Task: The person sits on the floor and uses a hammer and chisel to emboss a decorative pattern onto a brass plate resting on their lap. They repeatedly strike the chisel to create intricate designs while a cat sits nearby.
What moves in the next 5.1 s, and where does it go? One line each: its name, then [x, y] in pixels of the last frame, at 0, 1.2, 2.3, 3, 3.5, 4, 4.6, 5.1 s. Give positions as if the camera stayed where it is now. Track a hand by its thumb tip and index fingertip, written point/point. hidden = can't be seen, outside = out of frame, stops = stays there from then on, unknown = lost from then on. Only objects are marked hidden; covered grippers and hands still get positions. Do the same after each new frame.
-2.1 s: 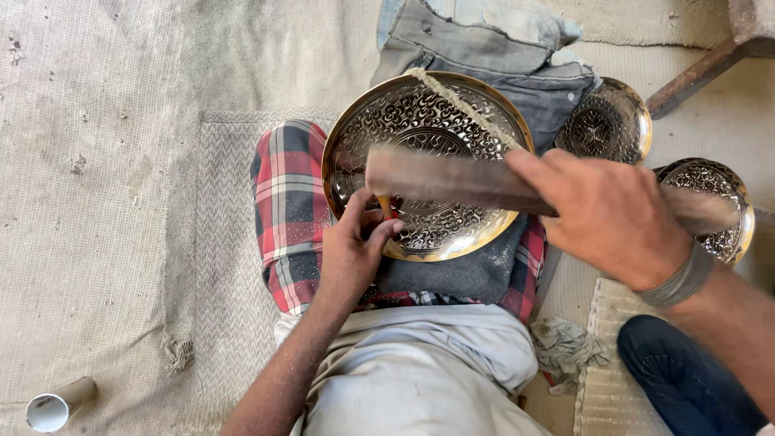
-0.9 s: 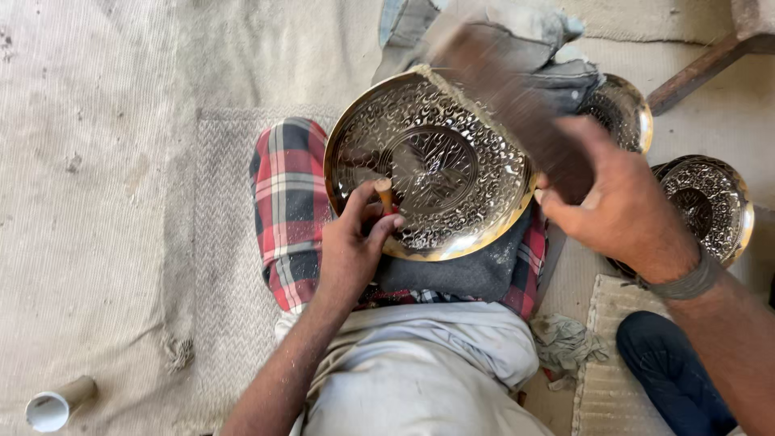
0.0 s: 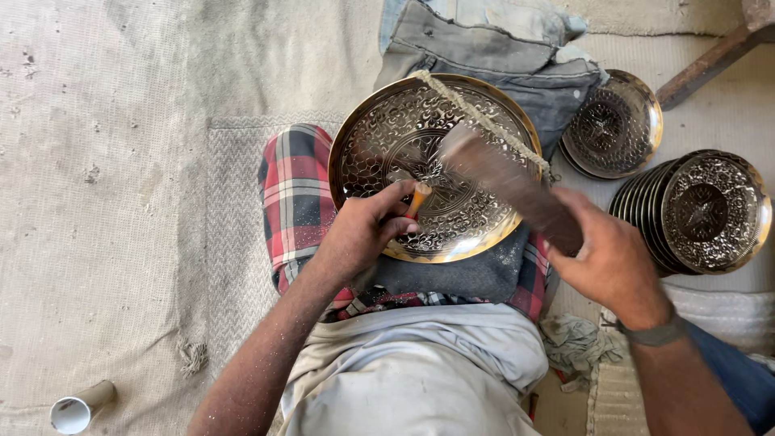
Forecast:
wooden block mallet: [542, 214] [540, 238] [535, 241] [560, 231] [548, 230] [568, 194] [541, 240] [552, 219]
orange-handled chisel: [413, 211] [414, 209] [413, 213] [412, 212] [402, 198] [403, 203] stops
left hand: [415, 225]/[418, 187] [415, 225]/[421, 187] [414, 226]/[425, 190] [409, 223]/[427, 192] [407, 215]/[407, 176] [405, 221]/[404, 186] stops
right hand: [546, 250]/[549, 190] [554, 265]/[561, 204] [539, 263]/[559, 212] [539, 261]/[557, 214] [535, 258]/[557, 215] [536, 236]/[551, 194] [538, 261]/[551, 203] [540, 254]/[551, 203]

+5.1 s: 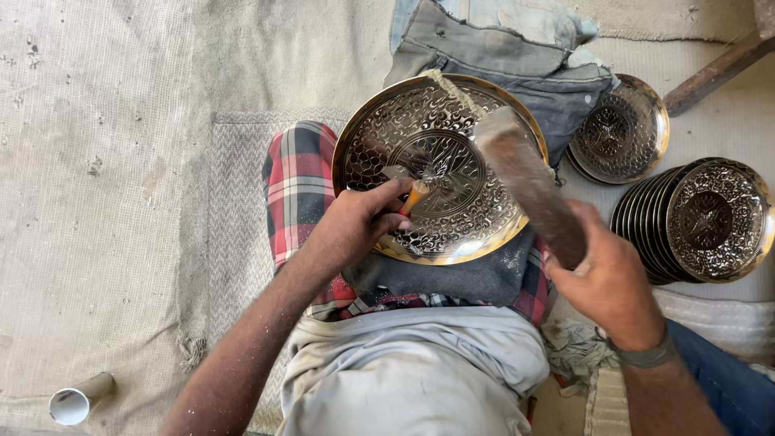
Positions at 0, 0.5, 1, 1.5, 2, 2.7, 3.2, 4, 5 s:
wooden block mallet: [555, 220] [539, 237] [569, 194] [552, 198] [536, 193] [552, 183] [655, 217] [566, 232] [553, 230]
orange-handled chisel: [408, 205] [410, 208] [398, 207] [400, 206] [397, 205] [397, 202] [422, 204] stops
left hand: [408, 220]/[414, 187] [407, 222]/[413, 189] [399, 223]/[391, 191] [402, 218]/[390, 183] [401, 218]/[394, 185] [400, 214]/[393, 181] [423, 216]/[431, 177] [424, 219]/[438, 182] [425, 217]/[440, 179]
right hand: [542, 255]/[554, 204] [546, 254]/[562, 201] [532, 230]/[563, 180] [564, 216]/[525, 160] [550, 225]/[538, 155] [554, 209]/[549, 155] [543, 226]/[594, 192] [574, 255]/[582, 212] [565, 264]/[577, 216]

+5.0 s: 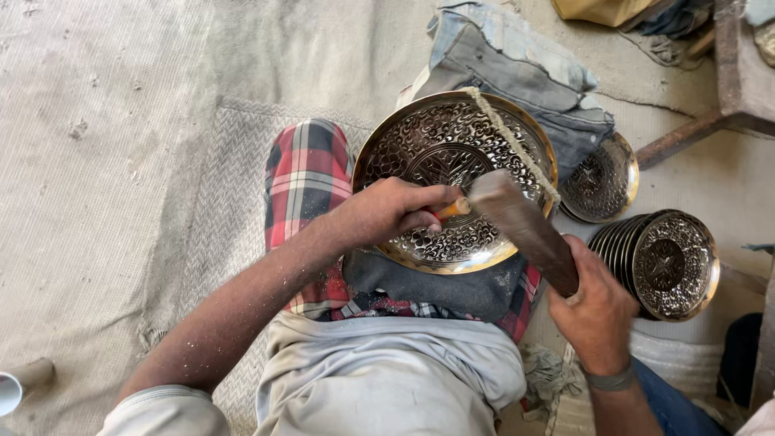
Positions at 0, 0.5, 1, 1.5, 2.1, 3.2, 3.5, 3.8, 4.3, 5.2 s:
wooden block mallet: [545, 252] [578, 278] [578, 277] [550, 279] [556, 261] [573, 261] [564, 266] [596, 260] [558, 242] [554, 245]
orange-handled chisel: [443, 213] [455, 225] [453, 227] [455, 228] [450, 220] [450, 225] [450, 224] [449, 223] [443, 218] [443, 220]
left hand: [440, 225]/[459, 191] [448, 244]/[479, 214] [447, 246]/[482, 217] [448, 245]/[482, 220] [444, 239]/[464, 199] [444, 241]/[468, 206] [444, 240]/[469, 206] [444, 239]/[466, 200] [438, 238]/[449, 202] [441, 241]/[457, 201]
right hand: [552, 284]/[569, 241] [541, 294]/[574, 268] [550, 298]/[577, 266] [554, 298]/[586, 264] [552, 289]/[576, 252] [572, 284]/[591, 250] [577, 288]/[602, 250] [576, 287]/[604, 251] [554, 267]/[579, 224] [563, 274]/[579, 227]

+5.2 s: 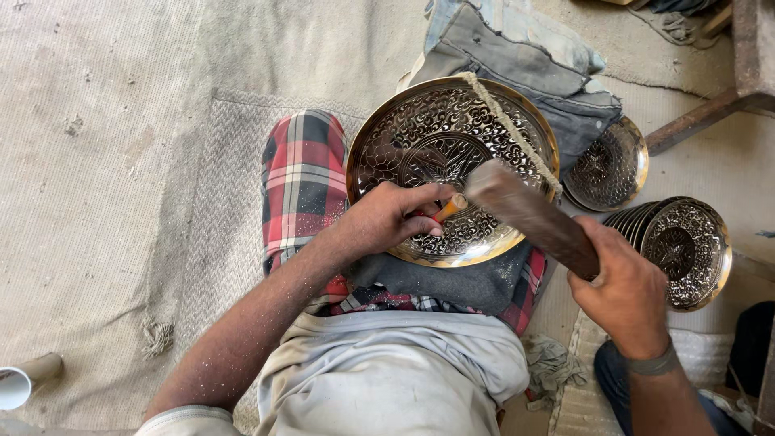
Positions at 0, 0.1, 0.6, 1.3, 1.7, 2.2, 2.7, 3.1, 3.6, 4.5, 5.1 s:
wooden block mallet: [557, 236] [557, 236] [584, 236] [668, 220] [634, 204] [564, 192] [547, 200] [561, 204] [561, 207] [556, 199] [564, 218]
orange-handled chisel: [443, 212] [443, 211] [442, 214] [443, 208] [388, 208] [392, 203] [397, 201] [399, 201] [400, 208] [409, 211] [410, 214]
left hand: [441, 233]/[457, 192] [441, 233]/[458, 194] [438, 232]/[457, 194] [438, 228]/[455, 191] [404, 219]/[384, 195] [404, 214]/[383, 186] [406, 213]/[390, 183] [408, 215]/[393, 183] [410, 216]/[391, 186] [418, 221]/[403, 194] [419, 222]/[403, 193]
right hand: [567, 266]/[583, 217] [568, 265]/[589, 215] [568, 275]/[584, 223] [574, 256]/[603, 225] [521, 238]/[566, 192] [568, 196]/[505, 145] [570, 228]/[524, 159] [577, 232]/[535, 156] [567, 217]/[522, 167] [593, 222]/[548, 166] [592, 251]/[549, 184]

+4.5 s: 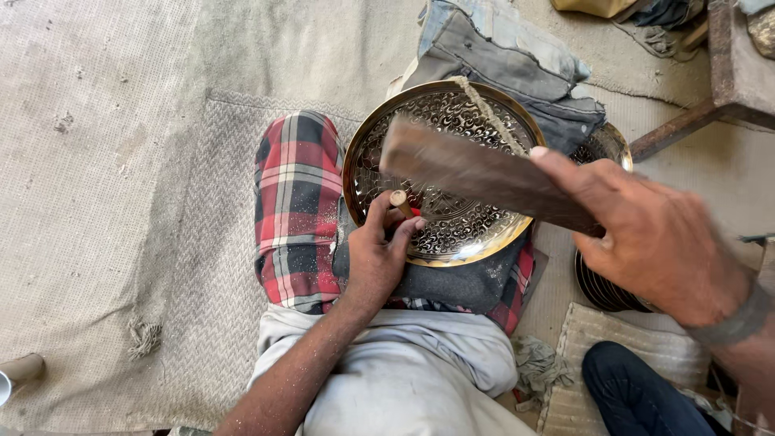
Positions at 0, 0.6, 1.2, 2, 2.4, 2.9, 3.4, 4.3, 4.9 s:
wooden block mallet: [551, 196] [558, 215] [559, 213] [556, 274] [573, 295] [540, 296] [581, 287] [525, 287] [522, 197]
orange-handled chisel: [407, 210] [407, 213] [406, 210] [455, 231] [462, 236] [462, 235] [462, 234] [456, 228] [385, 219]
left hand: [415, 220]/[400, 193] [416, 220]/[401, 192] [416, 221]/[402, 194] [446, 244]/[476, 216] [451, 247]/[486, 223] [455, 245]/[486, 219] [453, 241]/[486, 220] [448, 237]/[476, 213] [394, 230]/[376, 204]
right hand: [586, 219]/[543, 164] [585, 247]/[544, 182] [590, 246]/[547, 183] [528, 305]/[546, 282] [542, 317]/[565, 284] [545, 325]/[561, 289] [550, 316]/[578, 283] [527, 324]/[548, 284] [540, 223]/[532, 158]

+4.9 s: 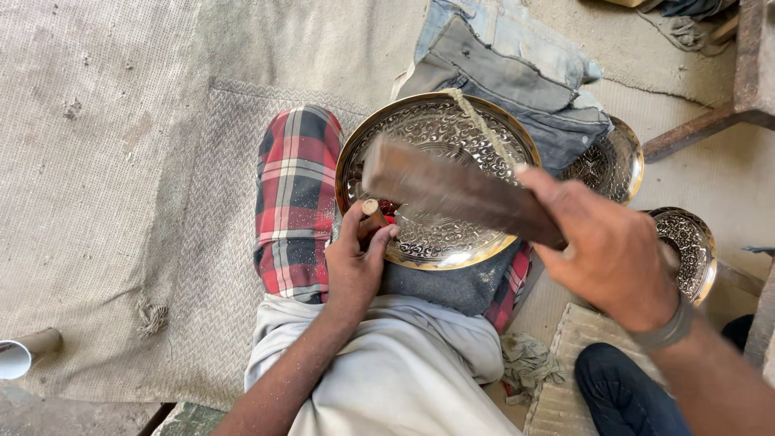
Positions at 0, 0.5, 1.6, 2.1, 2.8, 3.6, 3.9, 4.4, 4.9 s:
wooden block mallet: [515, 210] [504, 184] [529, 208] [501, 196] [588, 181] [568, 331] [532, 318] [528, 320] [520, 307]
orange-handled chisel: [379, 217] [380, 212] [381, 222] [377, 218] [389, 213] [459, 257] [458, 259] [456, 260] [458, 251]
left hand: [388, 228]/[371, 202] [392, 226]/[374, 201] [389, 228]/[374, 199] [387, 228]/[373, 202] [402, 223]/[388, 192] [445, 269]/[484, 252] [445, 267]/[482, 254] [443, 267]/[482, 257] [448, 264]/[484, 242]
right hand: [533, 237]/[526, 170] [529, 220]/[516, 155] [552, 226]/[522, 173] [518, 216]/[496, 151] [517, 223]/[562, 194] [515, 339]/[550, 317] [512, 344]/[540, 320] [519, 344]/[549, 322] [520, 343]/[548, 310]

